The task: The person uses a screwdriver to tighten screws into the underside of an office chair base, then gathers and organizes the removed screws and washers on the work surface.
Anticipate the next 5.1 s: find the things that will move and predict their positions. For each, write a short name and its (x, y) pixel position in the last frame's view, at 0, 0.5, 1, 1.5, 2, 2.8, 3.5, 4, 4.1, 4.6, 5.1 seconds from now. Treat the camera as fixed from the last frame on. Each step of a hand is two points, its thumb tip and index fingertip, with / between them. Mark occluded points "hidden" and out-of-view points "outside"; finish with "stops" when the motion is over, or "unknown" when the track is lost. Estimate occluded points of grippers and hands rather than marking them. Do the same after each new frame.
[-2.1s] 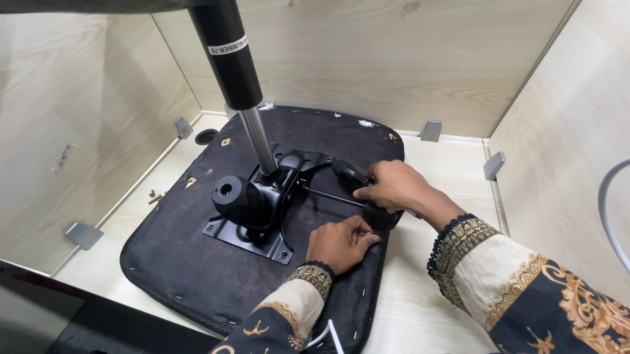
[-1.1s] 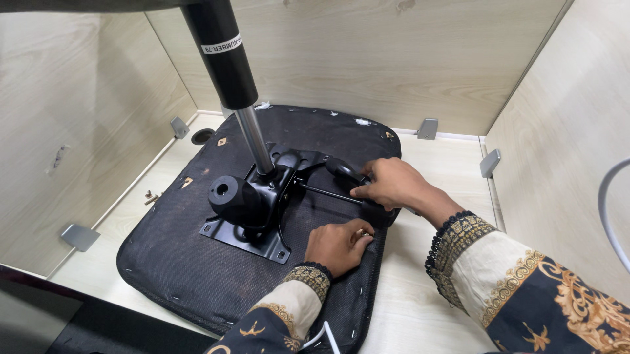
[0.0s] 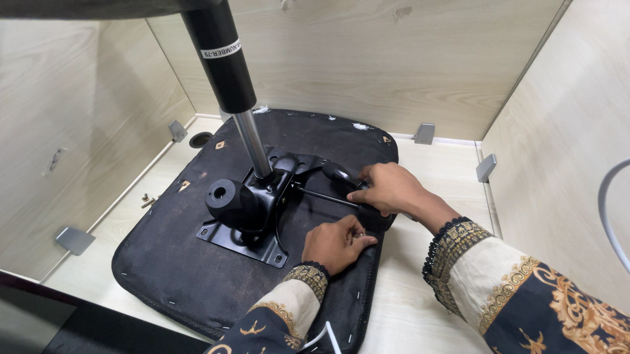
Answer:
left hand: (376, 242)/(358, 236) (375, 243)/(354, 238) (375, 248)/(357, 230) (372, 241)/(367, 234) (373, 237)/(364, 233) (377, 241)/(357, 235) (367, 237)/(358, 236) (367, 237)/(359, 235) (366, 234)/(358, 235) (356, 240)/(351, 237) (326, 201)/(332, 210)
right hand: (351, 200)/(366, 183) (351, 200)/(365, 184) (350, 199)/(364, 183) (352, 199)/(365, 182) (351, 199)/(364, 181) (350, 198)/(365, 182) (352, 198)/(365, 182) (352, 198)/(366, 181) (352, 198)/(366, 182) (352, 198)/(366, 183) (348, 184)/(364, 183)

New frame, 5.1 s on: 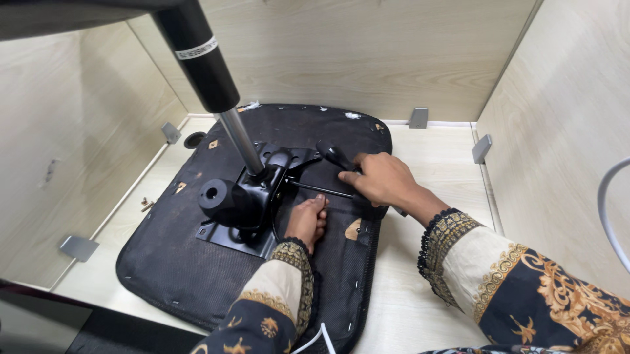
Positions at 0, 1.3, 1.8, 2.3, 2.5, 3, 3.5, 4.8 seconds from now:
black-handled screwdriver: (350, 168) (320, 221) (283, 253) (176, 297) (144, 295) (115, 230) (123, 198) (132, 199)
handful of metal screws: hidden (292, 243) (248, 278) (129, 330) (108, 324) (83, 256) (96, 218) (109, 209)
left hand: (323, 194)/(329, 203) (272, 224)/(291, 213) (233, 253)/(258, 239) (130, 295)/(153, 279) (98, 295)/(129, 275) (69, 236)/(107, 220) (79, 203)/(121, 196) (110, 191)/(144, 186)
right hand: (341, 176)/(358, 174) (301, 208)/(296, 207) (267, 241)/(266, 240) (164, 274)/(155, 288) (131, 272)/(123, 285) (101, 218)/(96, 227) (112, 191)/(113, 195) (121, 197)/(124, 201)

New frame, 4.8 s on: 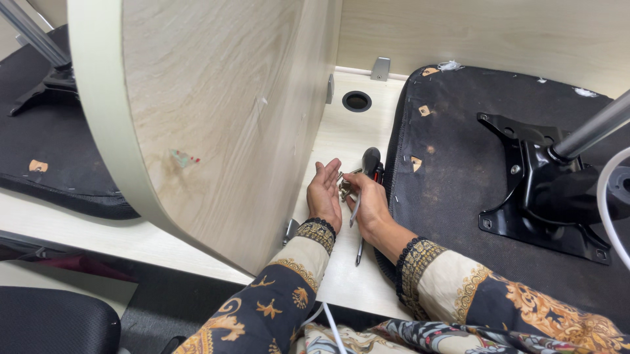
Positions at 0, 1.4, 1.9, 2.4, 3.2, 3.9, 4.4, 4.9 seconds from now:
black-handled screwdriver: (365, 179) (364, 256) outside outside (109, 242) (230, 119) (384, 171) (440, 180)
handful of metal screws: (345, 190) (352, 201) (352, 201) (352, 201) hidden hidden hidden hidden
single metal screw: hidden (144, 113) (144, 113) (144, 113) (144, 113) (266, 125) (352, 133) (424, 152)
left hand: (315, 164)/(336, 160) (340, 209)/(350, 204) (338, 285)/(348, 287) (189, 325)/(209, 333) (187, 196)/(203, 193) (215, 132)/(224, 123) (350, 146)/(367, 138) (401, 163)/(403, 164)
right hand: (353, 175)/(344, 180) (347, 218)/(348, 223) (331, 302)/(323, 299) (183, 352)/outside (190, 212)/(189, 213) (265, 145)/(264, 144) (383, 180)/(388, 194) (417, 186)/(454, 173)

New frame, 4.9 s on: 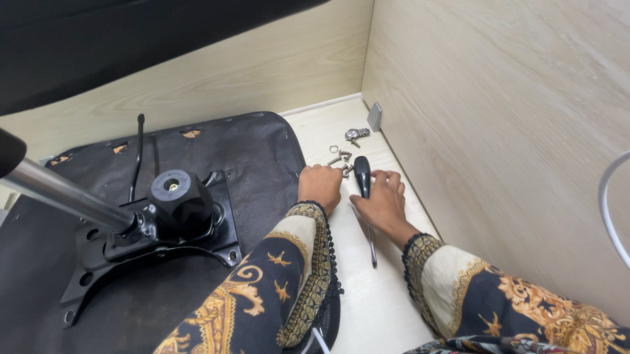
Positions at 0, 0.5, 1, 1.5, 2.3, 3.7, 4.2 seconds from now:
black-handled screwdriver: (366, 197) (385, 212) (385, 212) (385, 212) (385, 212) (385, 212) (336, 188)
small pile of screws and washers: (342, 162) (365, 171) (369, 173) (361, 173) (342, 173) (343, 177) hidden
left hand: (331, 185)/(333, 184) (351, 189)/(351, 148) (365, 193)/(358, 163) (357, 193)/(350, 149) (340, 193)/(329, 154) (341, 197)/(333, 167) (328, 189)/(326, 160)
right hand: (353, 199)/(376, 176) (366, 206)/(389, 153) (372, 199)/(375, 151) (362, 201)/(355, 156) (346, 196)/(352, 155) (347, 198)/(345, 158) (334, 192)/(333, 160)

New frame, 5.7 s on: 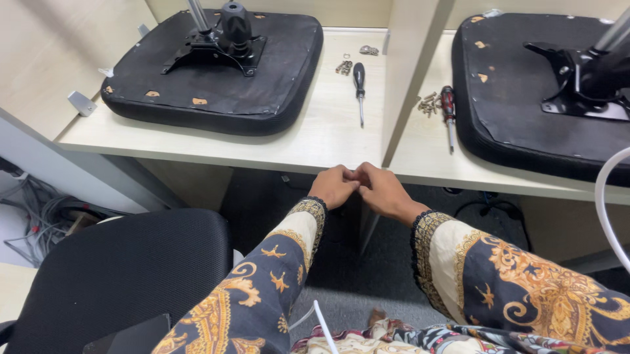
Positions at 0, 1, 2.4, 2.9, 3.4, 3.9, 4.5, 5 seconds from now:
black chair base mechanism with gas cylinder: (594, 65) (594, 65) (574, 62) (571, 55) (579, 47) (571, 46) (566, 50) (569, 41)
left hand: (358, 183)/(349, 177) (471, 161)/(465, 156) (557, 69)/(536, 64) (538, 70)/(538, 51) (533, 64)/(534, 44) (536, 99)/(511, 64) (545, 74)/(505, 66) (529, 64)/(487, 55)
right hand: (361, 186)/(357, 176) (487, 158)/(487, 153) (595, 82)/(589, 83) (583, 61)/(584, 76) (597, 58)/(592, 60) (588, 69)/(593, 55) (590, 73)/(594, 63) (569, 77)/(572, 65)

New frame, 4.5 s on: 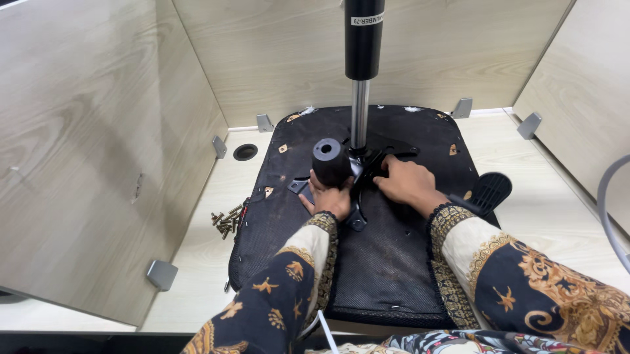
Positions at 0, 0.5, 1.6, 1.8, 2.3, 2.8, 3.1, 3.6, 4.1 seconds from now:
black chair base mechanism with gas cylinder: (357, 157) (363, 146) (369, 121) (371, 118) (371, 116) stops
left hand: (352, 177)/(325, 167) (346, 163)/(317, 153) (344, 132)/(325, 126) (345, 130)/(327, 127) (346, 137)/(327, 128) (350, 139)/(327, 127) (352, 139)/(332, 124) (349, 142)/(330, 124) (343, 165)/(329, 144)
right hand: (376, 180)/(387, 166) (360, 184)/(374, 167) (350, 153)/(359, 155) (349, 151)/(357, 154) (349, 148)/(355, 152) (350, 145)/(357, 151) (350, 141)/(355, 147) (347, 141)/(354, 145) (340, 163)/(363, 141)

